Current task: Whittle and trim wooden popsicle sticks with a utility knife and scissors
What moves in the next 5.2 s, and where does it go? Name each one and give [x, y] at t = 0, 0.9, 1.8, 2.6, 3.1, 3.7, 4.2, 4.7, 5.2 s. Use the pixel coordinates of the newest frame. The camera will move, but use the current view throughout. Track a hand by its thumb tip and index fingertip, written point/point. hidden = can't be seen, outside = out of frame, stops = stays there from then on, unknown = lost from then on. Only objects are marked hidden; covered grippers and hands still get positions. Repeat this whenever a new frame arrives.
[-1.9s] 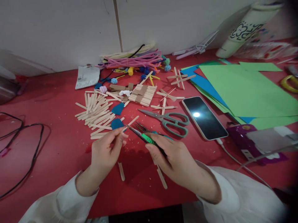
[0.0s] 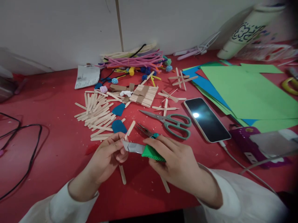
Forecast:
green utility knife: [149, 152] [147, 154] [168, 136] [165, 119] stops
notched popsicle stick: [129, 131] [131, 141] [129, 128] [132, 133] [132, 133] [138, 136] [139, 139] [139, 139] [133, 135]
notched popsicle stick: [164, 181] [164, 181] [164, 181] [164, 181] [159, 152] [138, 137] [137, 137] [132, 145] [133, 141]
left hand: [128, 142]/[125, 144] [130, 146]/[124, 153] [126, 135]/[122, 140] [131, 139]/[129, 138] [131, 140]/[129, 136] [138, 145]/[134, 143] [139, 145]/[132, 144] [140, 147]/[130, 149] [137, 139]/[124, 141]
right hand: [154, 151]/[145, 144] [150, 151]/[146, 149] [159, 136]/[155, 131] [166, 136]/[165, 138] [162, 155]/[164, 158] [141, 141]/[141, 143] [143, 142]/[141, 145] [145, 149]/[140, 146] [170, 108]/[165, 105]

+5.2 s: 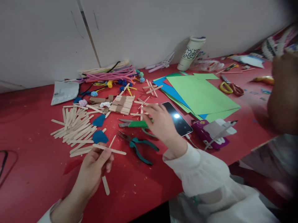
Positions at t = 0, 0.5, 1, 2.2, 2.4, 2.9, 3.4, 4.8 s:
notched popsicle stick: [111, 144] [112, 145] [111, 145] [122, 158] [121, 160] [118, 155] [112, 155] [110, 151]
notched popsicle stick: [109, 149] [110, 150] [111, 150] [117, 162] [120, 165] [112, 160] [109, 155] [108, 154]
interlocked popsicle stick cross: [142, 114] [142, 113] [135, 115] [118, 135] [116, 136] [116, 144] [119, 143] [119, 143]
left hand: [113, 146]/[104, 151] [112, 147]/[105, 150] [113, 147]/[105, 150] [116, 160]/[117, 159] [115, 164]/[120, 160] [112, 160]/[113, 157] [111, 157]/[108, 154] [109, 154]/[107, 152]
right hand: [142, 115]/[139, 113] [149, 112]/[145, 112] [145, 113]/[143, 114] [132, 130]/[129, 131] [131, 132]/[127, 132] [130, 137]/[127, 140] stops

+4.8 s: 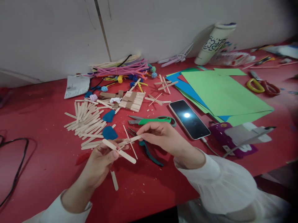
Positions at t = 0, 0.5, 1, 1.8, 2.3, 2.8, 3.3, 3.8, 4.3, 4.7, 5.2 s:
notched popsicle stick: [120, 148] [118, 148] [119, 146] [118, 144] [127, 142] [122, 140] [123, 140] [124, 143] [124, 143] [125, 146] [124, 146]
notched popsicle stick: [119, 151] [117, 150] [118, 150] [118, 149] [120, 145] [121, 140] [121, 144] [123, 143] [119, 145] [120, 148] [122, 148]
interlocked popsicle stick cross: [130, 141] [153, 105] [154, 106] [154, 109] stops
left hand: [120, 151]/[118, 149] [117, 148]/[116, 147] [119, 148]/[116, 146] [119, 147]/[116, 144] [126, 150]/[122, 146] [127, 150]/[123, 144] [125, 148]/[122, 147] [119, 144]/[123, 148] [122, 146]/[120, 145] [122, 147]/[119, 153] [118, 145]/[114, 154]
right hand: [140, 136]/[137, 136] [168, 106]/[165, 105] [164, 105]/[161, 105] [164, 109]/[160, 107] [130, 152]/[125, 150] [131, 148]/[127, 147] [130, 151]/[128, 151] [129, 151]/[128, 152] [133, 149]/[129, 153] [129, 153]/[127, 156] [131, 149]/[129, 151]

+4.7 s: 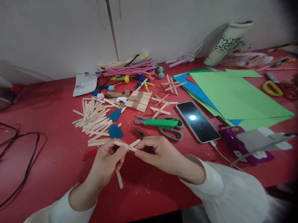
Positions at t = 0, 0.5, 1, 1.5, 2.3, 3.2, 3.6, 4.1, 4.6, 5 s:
notched popsicle stick: [132, 145] [131, 145] [132, 147] [134, 147] [127, 149] [129, 145] [110, 138] [116, 137] [124, 137] [127, 136]
notched popsicle stick: [127, 146] [128, 146] [130, 149] [132, 148] [137, 147] [139, 147] [131, 141] [131, 142] [136, 130] [129, 135]
left hand: [129, 146]/[125, 151] [124, 144]/[120, 152] [128, 147]/[123, 159] [130, 148]/[128, 159] [131, 147]/[129, 145] [131, 147]/[130, 147] [121, 141]/[117, 140] [121, 139]/[125, 144] [124, 142]/[123, 135] [128, 144]/[125, 140]
right hand: [136, 152]/[134, 155] [137, 148]/[135, 150] [137, 150]/[135, 154] [137, 153]/[137, 156] [137, 148]/[138, 156] [137, 151]/[135, 151] [138, 148]/[132, 137] [140, 141]/[138, 139] [145, 130]/[143, 128] [140, 136]/[138, 134]

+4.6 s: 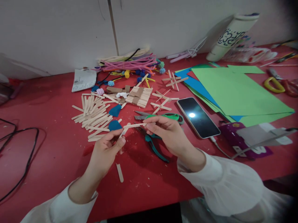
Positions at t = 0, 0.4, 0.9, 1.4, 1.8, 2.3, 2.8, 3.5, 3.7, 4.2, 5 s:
notched popsicle stick: [124, 132] [127, 131] [129, 131] [130, 136] [133, 145] [131, 148] [145, 116] [173, 99] [155, 120] [129, 107] [131, 109]
notched popsicle stick: [136, 125] [130, 129] [129, 129] [127, 134] [124, 148] [123, 149] [143, 122] [174, 104] [158, 124] [131, 111] [131, 111]
left hand: [125, 137]/[123, 131] [129, 139]/[126, 135] [128, 139]/[128, 134] [133, 141]/[131, 139] [134, 143]/[132, 151] [138, 147]/[132, 154] [129, 144]/[124, 131] [117, 131]/[115, 129] [114, 130]/[111, 129] [107, 130]/[107, 128] [110, 126]/[109, 130]
right hand: [146, 125]/[144, 123] [140, 131]/[139, 130] [137, 134]/[139, 135] [140, 139]/[137, 141] [136, 151]/[137, 154] [134, 152]/[131, 152] [155, 123]/[152, 123] [178, 106]/[174, 108] [165, 125]/[160, 126] [134, 110]/[134, 107] [153, 146]/[154, 135]

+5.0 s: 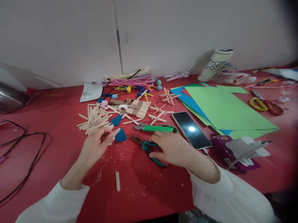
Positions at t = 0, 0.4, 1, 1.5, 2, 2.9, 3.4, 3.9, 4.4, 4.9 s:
green utility knife: [156, 128] [156, 128] [152, 129] [146, 141] [145, 135] [158, 130] [156, 142] [153, 147] [162, 142] [170, 137]
plain popsicle stick: [112, 134] [113, 135] [125, 145] [127, 145] [131, 149] [132, 153] [134, 155] [135, 157] stops
teal-handled pliers: [146, 146] [145, 151] [156, 151] stops
rounded blue felt piece: [120, 136] [120, 136] [120, 136] [128, 132] [131, 134] stops
left hand: [112, 133]/[111, 137] [114, 133]/[111, 137] [127, 148]/[130, 141] [127, 147]/[129, 144] [130, 151]/[132, 147] [127, 156]/[125, 157] [127, 159]/[124, 158] [129, 159]/[126, 162] [119, 171]/[121, 168] [121, 181]/[123, 167]
right hand: [150, 154]/[151, 144] [146, 154]/[150, 143] [153, 133]/[150, 131] [148, 154]/[151, 143] [140, 147]/[137, 149] [161, 132]/[153, 128] [161, 147]/[151, 139] [153, 152]/[145, 143] [144, 142]/[141, 141] [151, 139]/[148, 138]

